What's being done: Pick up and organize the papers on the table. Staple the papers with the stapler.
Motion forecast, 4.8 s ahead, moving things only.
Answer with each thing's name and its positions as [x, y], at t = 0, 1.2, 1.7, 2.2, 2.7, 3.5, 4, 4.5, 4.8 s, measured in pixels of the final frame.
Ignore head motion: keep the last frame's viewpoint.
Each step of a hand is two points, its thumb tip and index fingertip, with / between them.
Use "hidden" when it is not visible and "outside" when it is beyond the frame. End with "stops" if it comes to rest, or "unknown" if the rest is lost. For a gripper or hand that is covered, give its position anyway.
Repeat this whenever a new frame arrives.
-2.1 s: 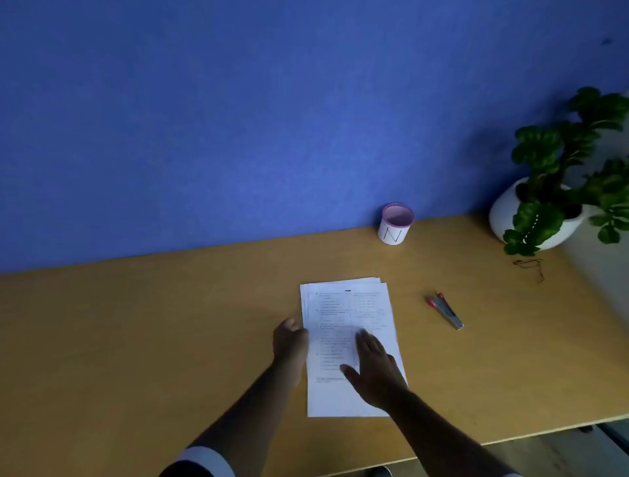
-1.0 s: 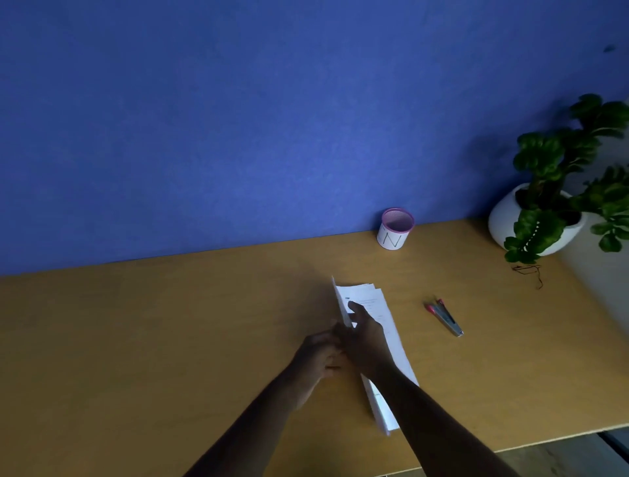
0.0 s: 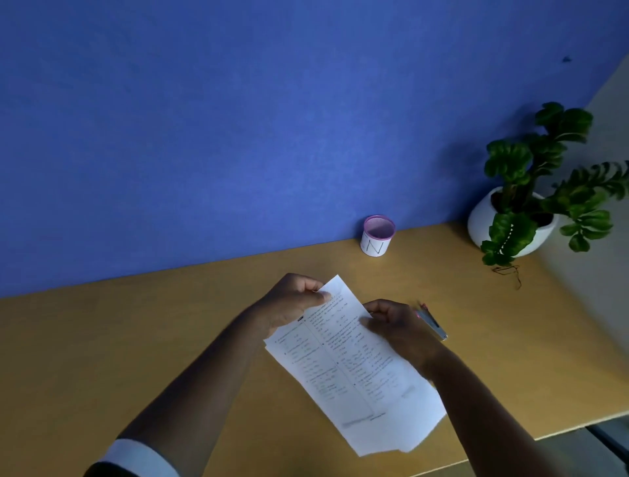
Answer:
stack of printed white papers: [352, 374] [354, 370] [331, 366] [273, 417] [290, 425] [337, 434] [334, 421] [331, 422] [322, 416]
small metal and pink stapler: [431, 322] [416, 281] [367, 322] [316, 366] [330, 371] [392, 357] [385, 353] [386, 349] [388, 345]
left hand: [327, 294]/[327, 306] [327, 306]/[328, 315] [322, 310]/[329, 310] [285, 341]/[296, 335] [290, 334]/[306, 337] [337, 337]/[351, 345] [337, 333]/[352, 339] [341, 332]/[348, 330] [335, 322]/[346, 322]
right hand: [362, 316]/[356, 319] [411, 275]/[421, 265] [355, 334]/[382, 313] [312, 376]/[314, 353] [324, 371]/[328, 361] [384, 356]/[386, 336] [374, 350]/[375, 336] [370, 345]/[375, 338] [372, 345]/[371, 333]

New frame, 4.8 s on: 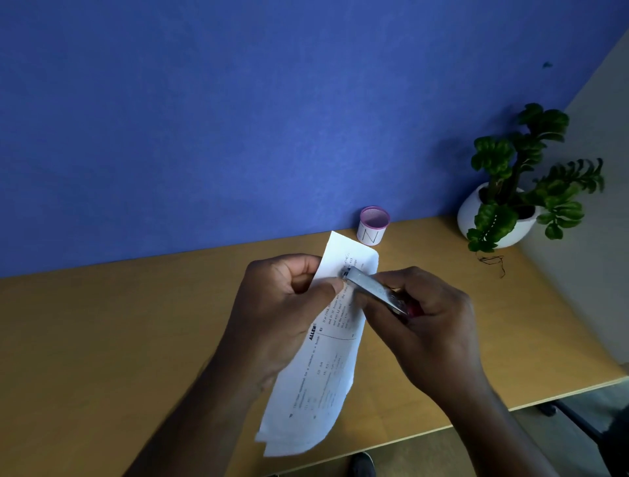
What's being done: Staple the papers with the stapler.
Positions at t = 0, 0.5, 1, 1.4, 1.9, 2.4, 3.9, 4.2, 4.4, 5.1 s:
stack of printed white papers: [324, 352] [325, 340] [326, 338] [332, 346] [334, 339] [336, 321] [333, 356] [332, 370] [330, 376] [327, 339]
small metal and pink stapler: [379, 292] [378, 286] [379, 283] [376, 284] [375, 281] [378, 281] [371, 285] [366, 292] [365, 294] [382, 289]
left hand: [336, 277]/[345, 278] [336, 269]/[346, 277] [331, 268]/[337, 268] [333, 273]/[346, 273] [332, 269]/[344, 271] [323, 268]/[340, 263] [330, 253]/[325, 285] [336, 265]/[325, 293] [337, 273]/[331, 298] [334, 277]/[344, 272]
right hand: [366, 298]/[366, 288] [365, 289]/[361, 282] [368, 287]/[364, 270] [363, 288]/[359, 272] [362, 285]/[358, 266] [366, 286]/[361, 271] [364, 286]/[362, 265] [363, 295]/[358, 266] [368, 294]/[361, 269] [365, 293]/[373, 283]

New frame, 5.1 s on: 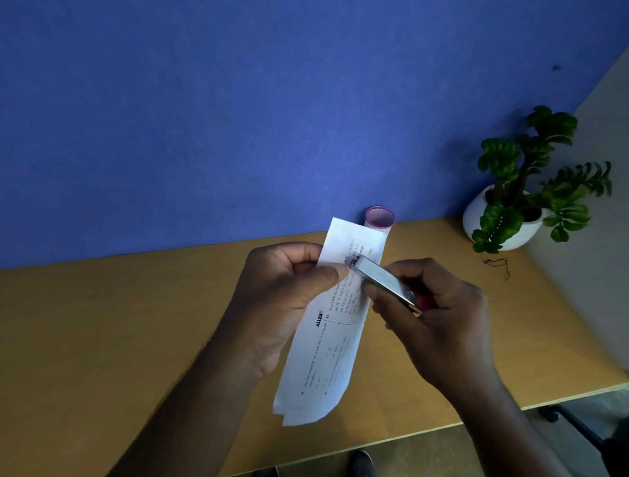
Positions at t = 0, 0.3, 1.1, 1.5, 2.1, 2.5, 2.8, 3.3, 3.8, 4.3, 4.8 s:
stack of printed white papers: [332, 329] [339, 336] [340, 318] [331, 325] [331, 328] [330, 309] [340, 305] [334, 305] [340, 305] [340, 292] [350, 270]
small metal and pink stapler: [387, 282] [384, 279] [385, 274] [379, 271] [384, 267] [385, 266] [384, 266] [381, 266] [389, 263] [382, 267] [381, 269]
left hand: [340, 270]/[350, 265] [340, 262]/[354, 264] [329, 257]/[342, 253] [332, 257]/[344, 260] [337, 252]/[351, 255] [331, 254]/[346, 247] [328, 254]/[347, 252] [335, 256]/[352, 258] [336, 259]/[355, 259] [333, 250]/[349, 257] [341, 248]/[354, 261]
right hand: [370, 286]/[379, 276] [370, 282]/[373, 268] [374, 277]/[373, 265] [366, 274]/[364, 266] [372, 269]/[369, 254] [376, 271]/[372, 255] [371, 271]/[369, 259] [369, 271]/[368, 258] [376, 267]/[377, 251] [368, 272]/[369, 259] [367, 276]/[370, 256]

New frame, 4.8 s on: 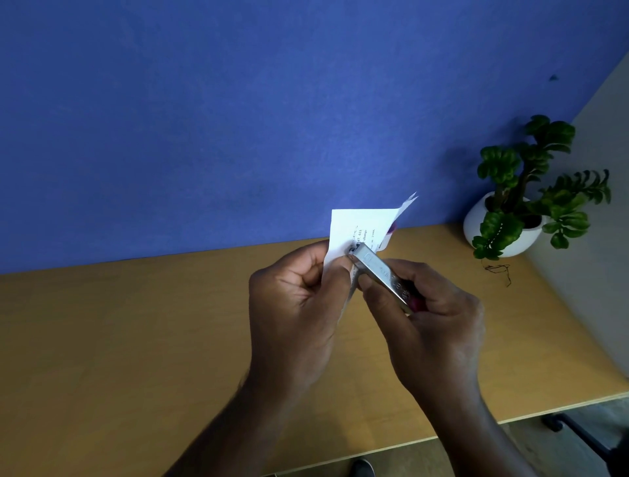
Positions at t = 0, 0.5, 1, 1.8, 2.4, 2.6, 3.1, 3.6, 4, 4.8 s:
stack of printed white papers: [352, 275] [354, 271] [350, 324] [343, 347] [343, 363] [343, 361] [346, 348] [341, 344] [339, 343] [349, 340]
small metal and pink stapler: [381, 274] [385, 267] [386, 273] [380, 283] [383, 289] [383, 289] [380, 289] [394, 281] [388, 284] [392, 279]
left hand: [342, 254]/[355, 267] [340, 255]/[349, 273] [338, 256]/[353, 247] [332, 255]/[341, 281] [341, 262]/[344, 285] [346, 266]/[349, 290] [345, 263]/[357, 277] [339, 269]/[352, 270] stops
right hand: [369, 281]/[371, 262] [368, 276]/[374, 260] [372, 272]/[371, 251] [362, 287]/[366, 259] [371, 296]/[375, 263] [371, 297]/[376, 263] [372, 297]/[376, 267] [378, 286]/[379, 268] [371, 291]/[370, 270] [374, 283]/[374, 264]

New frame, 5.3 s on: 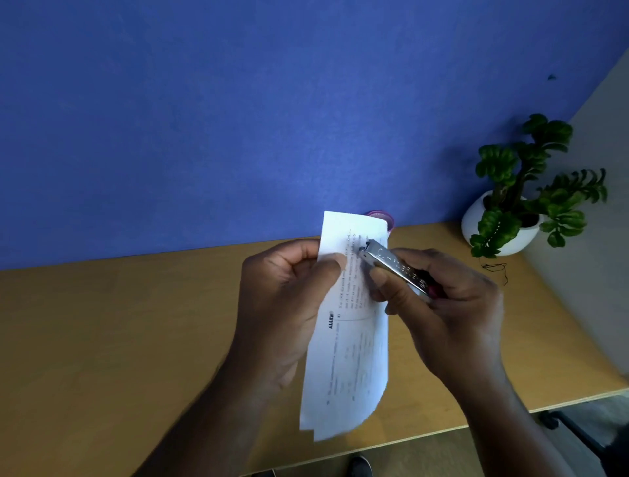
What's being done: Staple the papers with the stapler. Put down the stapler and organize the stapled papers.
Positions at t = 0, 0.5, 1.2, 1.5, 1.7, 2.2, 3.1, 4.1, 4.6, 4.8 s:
stack of printed white papers: [349, 329] [344, 325] [338, 319] [341, 331] [345, 323] [336, 329] [333, 325] [325, 303] [340, 296] [336, 297]
small metal and pink stapler: [398, 269] [392, 272] [389, 267] [391, 269] [387, 269] [385, 269] [392, 263] [416, 288] [411, 285] [409, 286]
left hand: [335, 260]/[347, 260] [336, 255]/[354, 255] [341, 255]/[358, 258] [329, 245]/[345, 247] [330, 244]/[348, 253] [335, 239]/[345, 264] [340, 248]/[349, 266] [328, 263]/[334, 272] [331, 256]/[336, 267] [325, 262]/[333, 273]
right hand: [384, 273]/[383, 252] [373, 276]/[372, 260] [375, 272]/[375, 253] [377, 273]/[377, 250] [374, 273]/[375, 252] [376, 272]/[377, 250] [379, 266]/[380, 246] [418, 296]/[416, 290] [414, 300]/[412, 287] [413, 300]/[410, 288]

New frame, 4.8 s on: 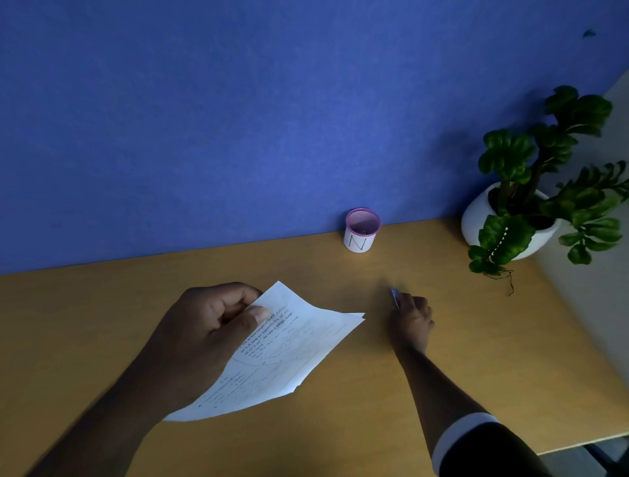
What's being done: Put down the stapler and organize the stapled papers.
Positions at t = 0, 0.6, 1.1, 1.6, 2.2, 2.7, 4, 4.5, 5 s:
stack of printed white papers: [275, 354] [284, 336] [332, 315] [301, 373] [298, 391] stops
left hand: [260, 307]/[269, 323] [269, 276]/[268, 294] [316, 309]/[311, 303] [255, 331]/[269, 330] [261, 340]/[259, 313] [260, 341]/[261, 315] [260, 340]/[264, 310] stops
right hand: [400, 315]/[398, 300] [328, 335]/[321, 333] [309, 371]/[304, 345] [289, 392]/[310, 358] [293, 389]/[306, 373] [268, 322]/[269, 327] [268, 326]/[269, 320] [284, 324]/[283, 326] [317, 350]/[315, 343]

